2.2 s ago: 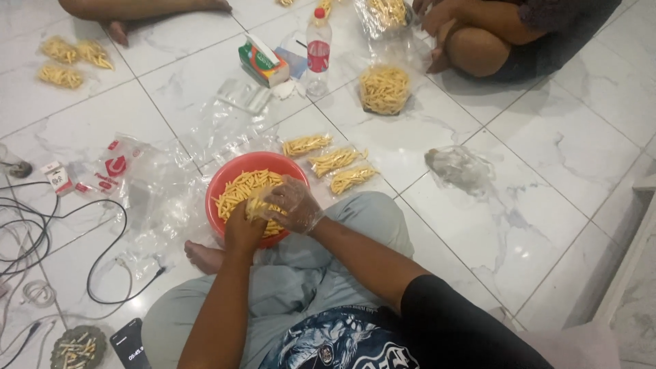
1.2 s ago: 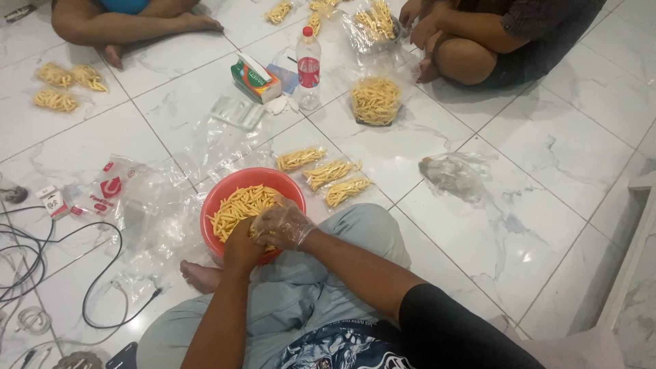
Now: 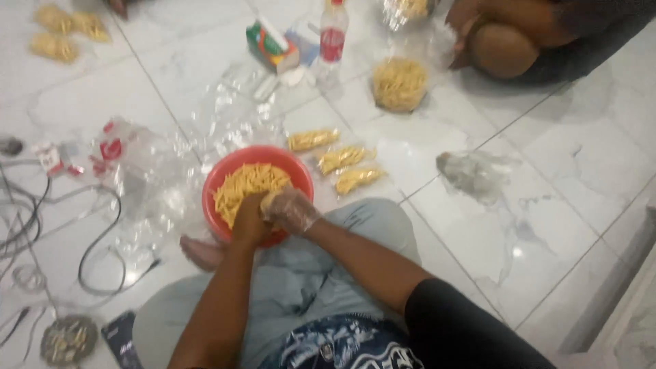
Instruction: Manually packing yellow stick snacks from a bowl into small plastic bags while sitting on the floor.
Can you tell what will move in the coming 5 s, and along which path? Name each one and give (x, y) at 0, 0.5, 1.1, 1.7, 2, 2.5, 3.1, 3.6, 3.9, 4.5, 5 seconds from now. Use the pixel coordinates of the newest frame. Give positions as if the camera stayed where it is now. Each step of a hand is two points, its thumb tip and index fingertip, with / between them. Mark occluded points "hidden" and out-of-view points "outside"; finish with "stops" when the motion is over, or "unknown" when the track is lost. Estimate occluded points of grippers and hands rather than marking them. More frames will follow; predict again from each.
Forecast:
left hand: (276, 217)/(275, 195) (279, 219)/(275, 193) (268, 211)/(262, 195) (278, 214)/(266, 197) (273, 208)/(262, 195) (280, 214)/(269, 195) (275, 213)/(259, 187) (280, 220)/(267, 197) (272, 216)/(264, 191) (277, 222)/(264, 194) (273, 214)/(249, 180)
right hand: (271, 227)/(274, 222) (271, 216)/(272, 212) (263, 219)/(263, 216) (257, 219)/(254, 209) (256, 214)/(254, 203) (253, 217)/(259, 214) (255, 219)/(259, 215) (273, 214)/(281, 214) (271, 215)/(271, 216) (250, 226)/(254, 218) (272, 201)/(276, 193)

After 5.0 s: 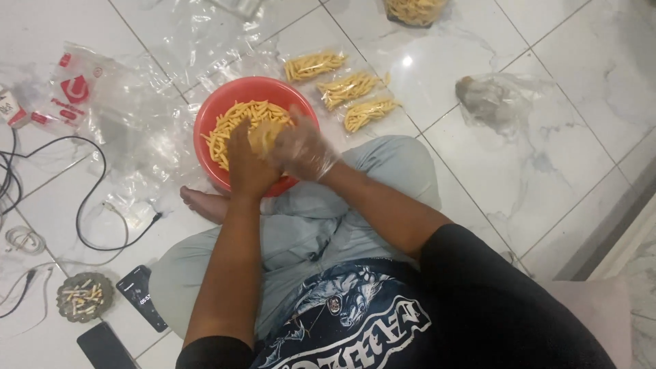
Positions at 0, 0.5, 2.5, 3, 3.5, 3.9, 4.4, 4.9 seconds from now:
small clear plastic bag of yellow stick snacks: (265, 138) (372, 63) (390, 128) stops
left hand: (280, 158)/(248, 120) (268, 140)/(235, 119) (273, 138)/(265, 123) (273, 136)/(264, 122) (258, 145)/(244, 132) (229, 161)/(215, 152) (191, 166)/(167, 168) (242, 145)/(223, 137)
right hand: (275, 143)/(278, 133) (397, 47)/(396, 44) unknown

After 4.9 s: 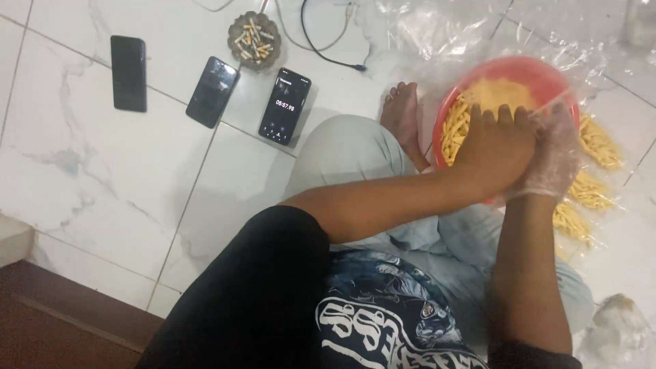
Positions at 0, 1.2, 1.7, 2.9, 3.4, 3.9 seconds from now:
small clear plastic bag: (523, 94) (538, 115) (555, 114) (550, 138) (504, 144) (499, 165)
left hand: (513, 134)/(511, 108) (527, 165)/(542, 141) (523, 164)/(542, 142) (491, 165)/(485, 165) (483, 175)/(506, 156) (495, 195)/(519, 171)
right hand: (564, 123)/(551, 104) (527, 143)/(531, 135) (519, 146)/(524, 138) (502, 155)/(498, 159) (495, 144)/(505, 138) (494, 179)/(494, 192)

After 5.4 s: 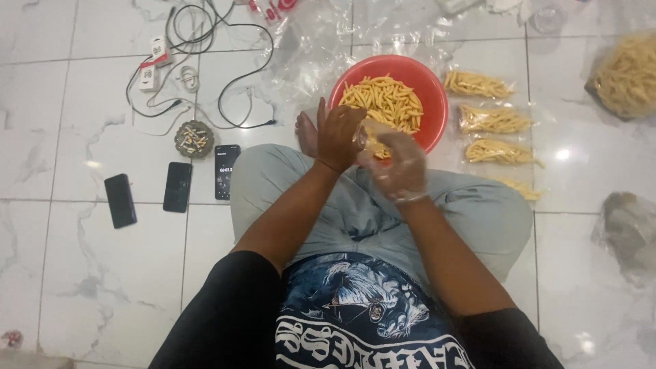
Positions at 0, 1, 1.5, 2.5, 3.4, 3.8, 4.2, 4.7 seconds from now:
small clear plastic bag: (375, 135) (362, 123) (339, 105) (345, 110) (346, 119) (357, 115) (356, 116) (344, 113)
left hand: (367, 128)/(370, 111) (351, 103)/(339, 80) (355, 100)/(354, 108) (322, 87)/(322, 103) (312, 89)/(316, 106) (338, 91)/(339, 98) (347, 96)/(335, 96) (361, 108)/(350, 105)
right hand: (364, 151)/(376, 140) (373, 152)/(369, 144) (344, 149)/(341, 130) (397, 142)/(403, 139) (374, 118)/(381, 104) (377, 120)/(373, 112) (380, 128)/(373, 125) (358, 135)/(352, 124)

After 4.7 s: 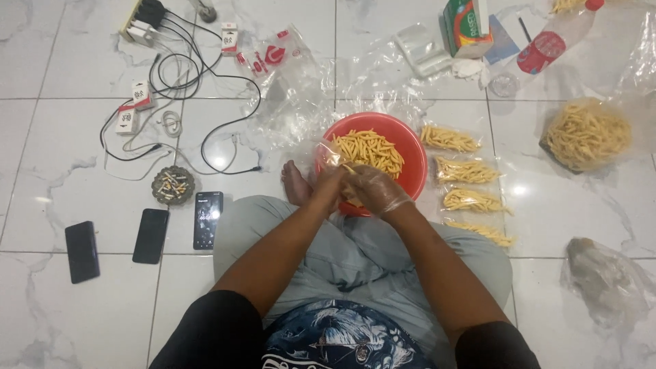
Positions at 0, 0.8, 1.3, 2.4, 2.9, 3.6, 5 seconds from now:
small clear plastic bag: (336, 167) (331, 170) (334, 171) (340, 169) (338, 169) (337, 165) (343, 153)
left hand: (353, 165)/(340, 159) (340, 156)/(320, 164) (307, 155)/(307, 167) (332, 159)/(348, 165) (328, 157)/(293, 164) (328, 154)/(334, 159) (356, 169)/(335, 140)
right hand: (349, 188)/(343, 177) (337, 193)/(339, 182) (360, 178)/(366, 169) (365, 188)/(361, 178) (348, 184)/(342, 178) (344, 193)/(339, 176) (376, 171)/(388, 149)

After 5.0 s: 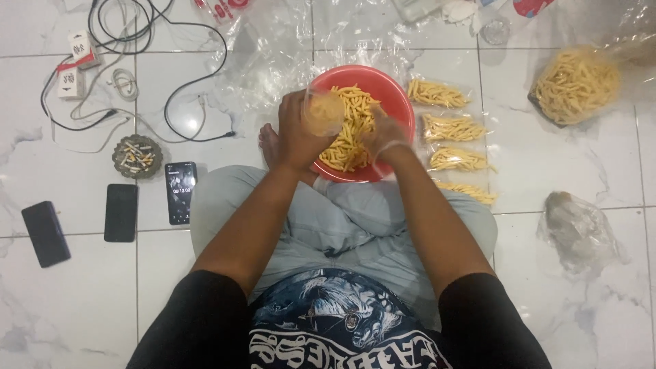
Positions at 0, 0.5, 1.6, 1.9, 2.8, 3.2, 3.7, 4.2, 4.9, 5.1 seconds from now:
small clear plastic bag: (323, 111) (326, 114) (341, 127) (325, 127) (328, 114) (328, 114) (329, 115) (343, 124) (322, 114) (323, 114)
left hand: (338, 128)/(313, 96) (330, 133)/(309, 101) (344, 151)/(331, 114) (350, 139)/(319, 105) (337, 126)/(305, 98) (340, 127)/(309, 99) (332, 134)/(309, 99) (342, 148)/(332, 109) (342, 129)/(311, 107) (341, 130)/(311, 107)
right hand: (359, 129)/(372, 105) (353, 169)/(359, 161) (369, 109)/(370, 104) (347, 170)/(352, 153) (352, 176)/(360, 168) (367, 159)/(368, 155) (368, 115)/(371, 110) (361, 118)/(358, 114) (352, 161)/(355, 159) (358, 141)/(360, 137)

